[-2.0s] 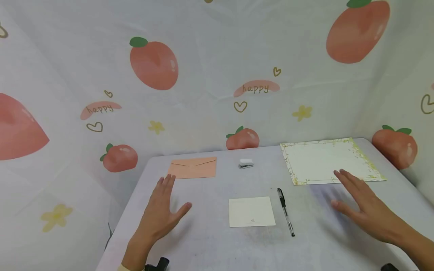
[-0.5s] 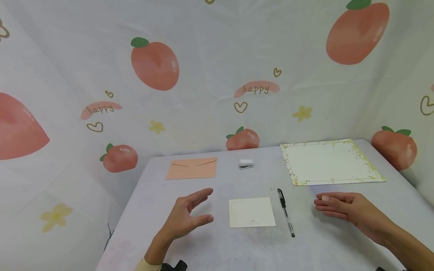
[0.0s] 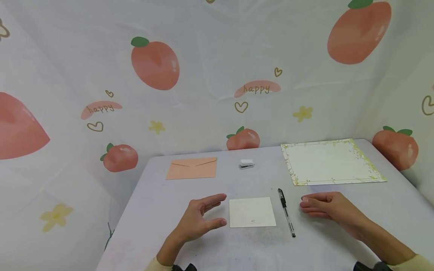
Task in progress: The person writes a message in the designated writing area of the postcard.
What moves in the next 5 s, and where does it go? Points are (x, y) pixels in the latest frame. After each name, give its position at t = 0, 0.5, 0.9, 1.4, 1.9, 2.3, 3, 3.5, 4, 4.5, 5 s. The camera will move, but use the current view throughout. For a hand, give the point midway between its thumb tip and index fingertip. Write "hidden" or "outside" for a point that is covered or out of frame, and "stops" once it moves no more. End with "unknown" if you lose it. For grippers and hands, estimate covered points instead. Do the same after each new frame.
black and clear gel pen: (288, 215) (288, 215) (287, 215) (289, 214) (281, 218) (271, 223) (270, 212) (274, 214) (272, 213) (273, 217) (277, 221)
black pen cap: (281, 194) (281, 194) (280, 194) (277, 193) (259, 201) (249, 217) (247, 212) (250, 215) (248, 215) (247, 219) (249, 223)
left hand: (224, 210) (232, 214) (236, 216) (241, 216) (246, 211) (251, 219) (249, 216) (253, 219) (253, 219) (252, 224) (253, 229)
right hand: (303, 202) (290, 208) (285, 212) (285, 213) (274, 217) (268, 225) (268, 213) (260, 213) (257, 213) (258, 220) (262, 226)

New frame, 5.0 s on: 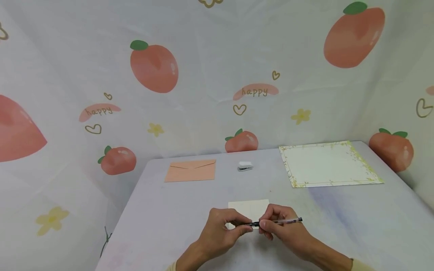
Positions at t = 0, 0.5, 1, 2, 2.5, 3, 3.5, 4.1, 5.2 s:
black and clear gel pen: (275, 222) (286, 217) (310, 207) (306, 203) (301, 202) (297, 202) (298, 202) (287, 192) (262, 188)
black pen cap: (248, 224) (246, 218) (225, 214) (213, 209) (207, 216) (204, 214) (202, 213) hidden (200, 210)
left hand: (252, 230) (242, 224) (225, 218) (214, 212) (206, 212) (202, 211) (201, 209) (220, 204) (230, 223)
right hand: (261, 227) (277, 219) (293, 209) (288, 206) (284, 204) (280, 203) (281, 203) (269, 195) (245, 189)

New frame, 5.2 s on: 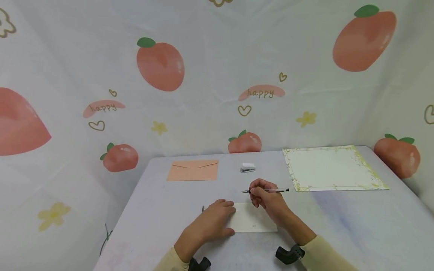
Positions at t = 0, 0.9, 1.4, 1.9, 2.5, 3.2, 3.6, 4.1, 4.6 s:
black and clear gel pen: (266, 190) (258, 198) (257, 202) (256, 204) (256, 203) (255, 205) stops
right hand: (249, 190) (243, 200) (244, 206) (243, 207) (244, 209) stops

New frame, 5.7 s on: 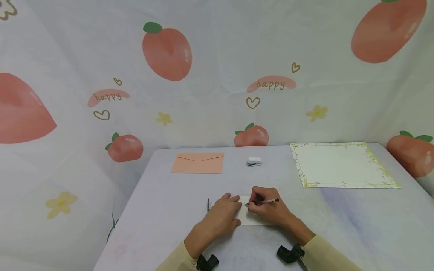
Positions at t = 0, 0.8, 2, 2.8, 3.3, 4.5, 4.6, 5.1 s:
black and clear gel pen: (262, 202) (264, 201) (264, 203) (266, 201) (266, 202) (271, 200) stops
right hand: (249, 207) (251, 204) (251, 206) (253, 205) (253, 207) (258, 204) stops

